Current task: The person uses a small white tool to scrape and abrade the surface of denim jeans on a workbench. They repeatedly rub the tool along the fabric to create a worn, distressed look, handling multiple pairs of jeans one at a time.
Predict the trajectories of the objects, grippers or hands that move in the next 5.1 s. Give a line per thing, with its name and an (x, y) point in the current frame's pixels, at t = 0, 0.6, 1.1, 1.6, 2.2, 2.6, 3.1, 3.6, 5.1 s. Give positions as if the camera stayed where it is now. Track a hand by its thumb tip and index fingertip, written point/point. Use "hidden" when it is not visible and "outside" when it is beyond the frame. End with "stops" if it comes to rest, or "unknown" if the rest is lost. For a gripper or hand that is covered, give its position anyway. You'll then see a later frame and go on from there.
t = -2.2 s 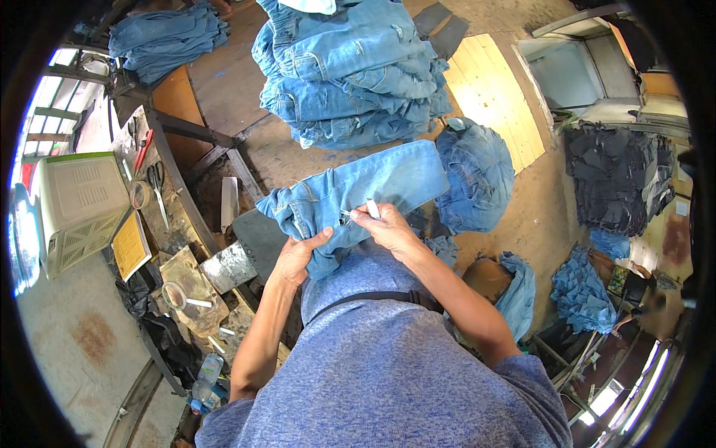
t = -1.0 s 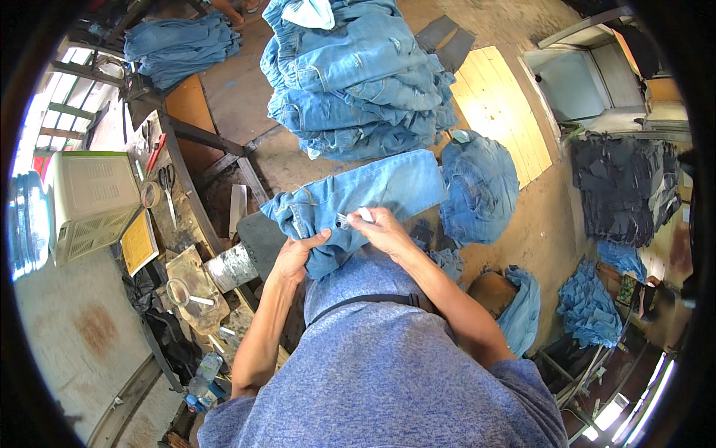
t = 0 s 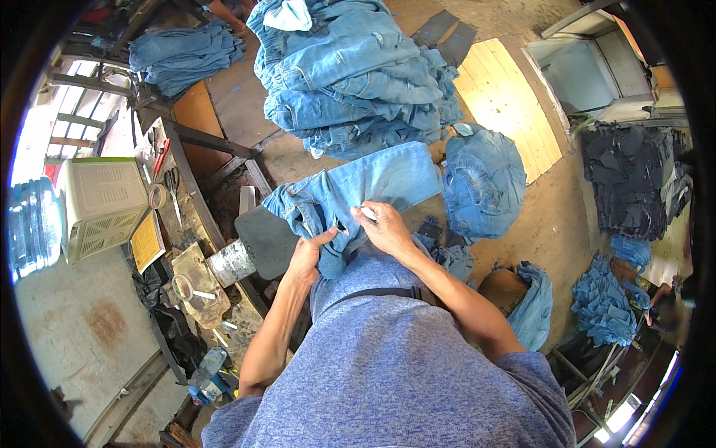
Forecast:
light blue denim jeans: (350, 195) (351, 194) (352, 193) (349, 194) (347, 193) (353, 192) (377, 183) (381, 176) (377, 173)
small white scraping tool: (368, 213) (366, 214) (366, 213) (355, 228) (353, 224) (399, 178) (419, 183) (403, 177) (398, 186)
left hand: (338, 228)/(337, 219) (342, 226)/(340, 218) (344, 226)/(343, 220) (325, 255)/(330, 230) (325, 257)/(331, 231) (330, 226)/(329, 209) (368, 192)/(370, 191) (372, 190)/(377, 192) (377, 194)/(366, 191)
right hand: (351, 211)/(360, 213) (350, 210)/(361, 216) (350, 211)/(360, 215) (353, 230)/(361, 226) (349, 223)/(362, 226) (398, 186)/(404, 186) (402, 176)/(410, 201) (400, 179)/(403, 184) (383, 186)/(385, 190)

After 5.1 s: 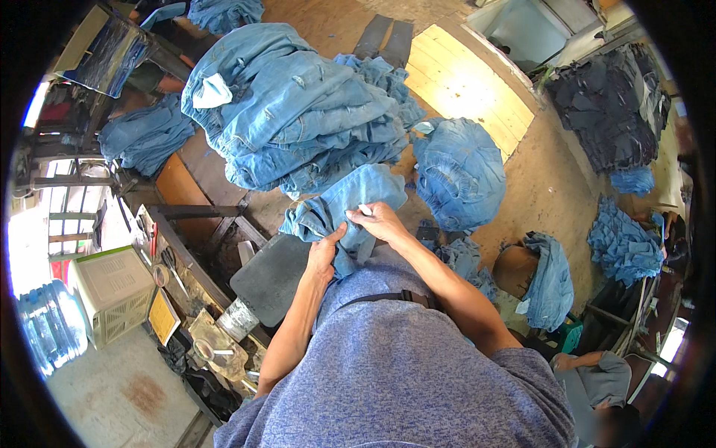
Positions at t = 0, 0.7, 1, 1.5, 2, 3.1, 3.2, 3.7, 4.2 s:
light blue denim jeans: (341, 204) (341, 205) (341, 203) (340, 204) (340, 204) (341, 210) (342, 211) (348, 213) (376, 174)
small white scraping tool: (365, 209) (367, 205) (359, 208) (359, 205) (360, 199) (355, 210) (372, 184) (441, 156) (398, 201)
left hand: (344, 224)/(338, 223) (342, 224)/(341, 226) (342, 226)/(340, 225) (342, 225)/(342, 223) (342, 225)/(342, 223) (343, 243)/(341, 223) (341, 242)/(339, 225) (320, 293)/(320, 283) (335, 175)/(348, 170)
right hand: (349, 214)/(355, 216) (349, 211)/(354, 218) (344, 216)/(353, 221) (345, 218)/(358, 218) (347, 215)/(356, 210) (357, 203)/(367, 201) (371, 188)/(382, 189) (417, 152)/(428, 156) (384, 208)/(400, 190)

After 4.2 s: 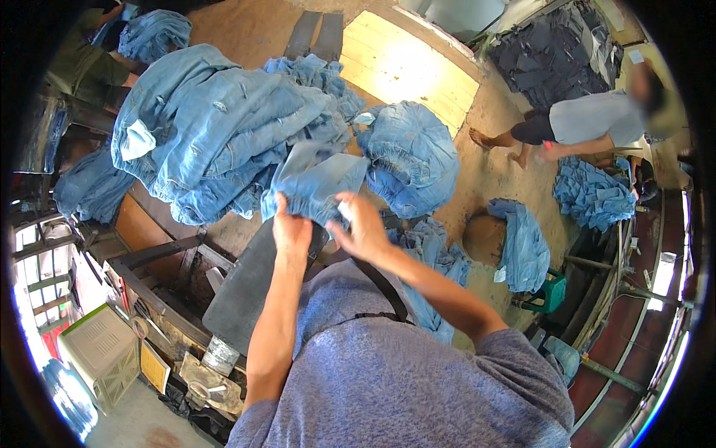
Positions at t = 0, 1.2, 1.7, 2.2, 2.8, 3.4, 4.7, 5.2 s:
light blue denim jeans: (317, 185) (283, 252) (295, 234) (274, 263) stops
small white scraping tool: (343, 209) hidden (403, 120) (271, 248) (362, 197) (279, 229) (287, 236) (291, 239)
left hand: (276, 194)/(289, 185) (334, 245)/(300, 212) (363, 226)/(339, 198) (356, 218)/(335, 195) (286, 292)/(241, 267) (272, 218)/(264, 228) stops
right hand: (330, 220)/(343, 198) (366, 139)/(360, 146) (343, 136)/(360, 131) (267, 258)/(273, 247) (349, 198)/(357, 193) (287, 233)/(276, 228) (296, 240)/(286, 236) (300, 243)/(293, 241)

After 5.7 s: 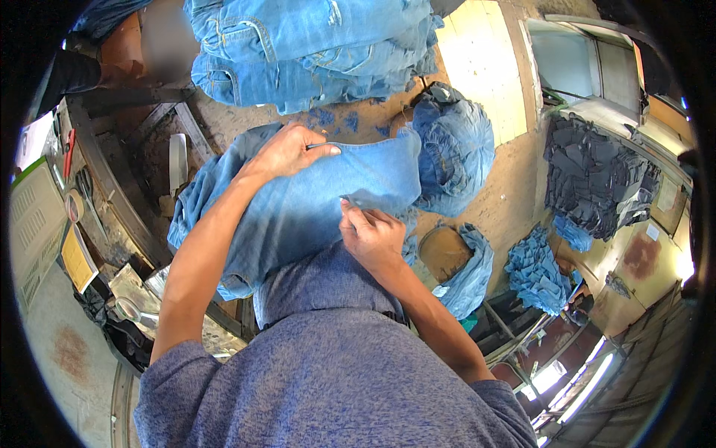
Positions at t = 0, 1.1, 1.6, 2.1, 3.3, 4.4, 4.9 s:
light blue denim jeans: (300, 207) (280, 206) (284, 209) (287, 206) (286, 207) (282, 215) (278, 209)
small white scraping tool: (343, 203) (295, 197) (300, 204) (310, 220) (313, 231) (294, 262) (247, 221)
left hand: (337, 152)/(304, 156) (315, 133)/(294, 152) (316, 132)/(297, 151) (316, 132)/(297, 150) (317, 129)/(298, 148) (237, 194)/(218, 193) (233, 187)/(222, 182)
right hand: (350, 213)/(347, 207) (302, 212)/(296, 203) (307, 215)/(305, 212) (312, 220)/(309, 213) (306, 221)/(303, 215) (284, 256)/(284, 246) (255, 235)/(248, 225)

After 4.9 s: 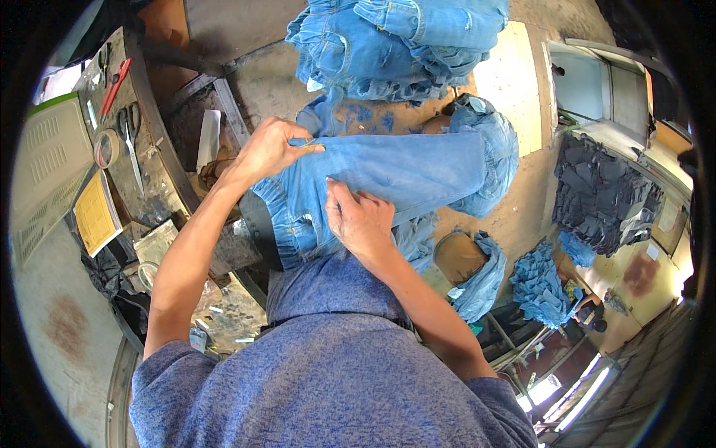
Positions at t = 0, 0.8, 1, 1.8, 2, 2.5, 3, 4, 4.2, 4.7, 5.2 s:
light blue denim jeans: (364, 177) (361, 180) (360, 182) (365, 181) (363, 189) (371, 194) (367, 185) (371, 191) (370, 191) stops
small white scraping tool: (331, 185) (349, 222) (341, 211) (352, 217) (398, 189) (418, 203) (380, 205) (379, 224) (380, 222) (386, 222) (392, 221)
left hand: (320, 149)/(305, 144) (323, 148)/(304, 145) (323, 149)/(304, 145) (321, 145)/(306, 132) (294, 201)/(254, 189) (324, 229)/(300, 214) (333, 235)/(323, 207) (350, 239)/(336, 213) (350, 241)/(336, 214) stops
right hand: (336, 201)/(333, 188) (344, 217)/(343, 211) (345, 219)/(343, 211) (349, 217)/(354, 206) (384, 186)/(391, 177) (390, 200)/(398, 207) (366, 199)/(387, 211) (355, 232)/(356, 230) (360, 228)/(357, 228) (359, 233)/(358, 232) (369, 229)/(364, 228)

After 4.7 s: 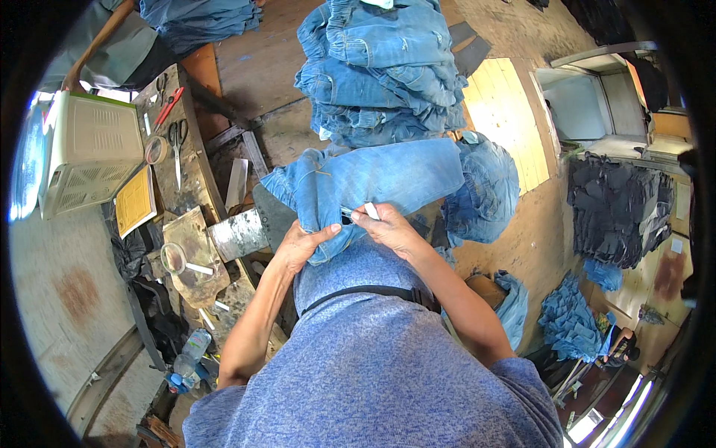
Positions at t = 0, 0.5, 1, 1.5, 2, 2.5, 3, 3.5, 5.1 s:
light blue denim jeans: (356, 187) (354, 187) (355, 187) (354, 186) (355, 186) (360, 183) (361, 179) (358, 180) (386, 169)
small white scraping tool: (371, 211) (374, 206) (368, 209) (363, 210) (363, 210) (366, 219) (356, 213) (368, 195) (404, 183)
left hand: (339, 226)/(335, 216) (339, 229)/(333, 214) (339, 230)/(335, 216) (338, 231)/(336, 215) (337, 232)/(334, 214) (326, 246)/(333, 209) (322, 245)/(331, 215) (322, 245)/(333, 215) (380, 191)/(377, 192)
right hand: (348, 219)/(349, 223) (355, 212)/(352, 215) (349, 218)/(350, 226) (345, 221)/(347, 227) (347, 219)/(350, 223) (356, 222)/(367, 217) (350, 214)/(360, 207) (354, 205)/(364, 200) (392, 175)/(398, 189)

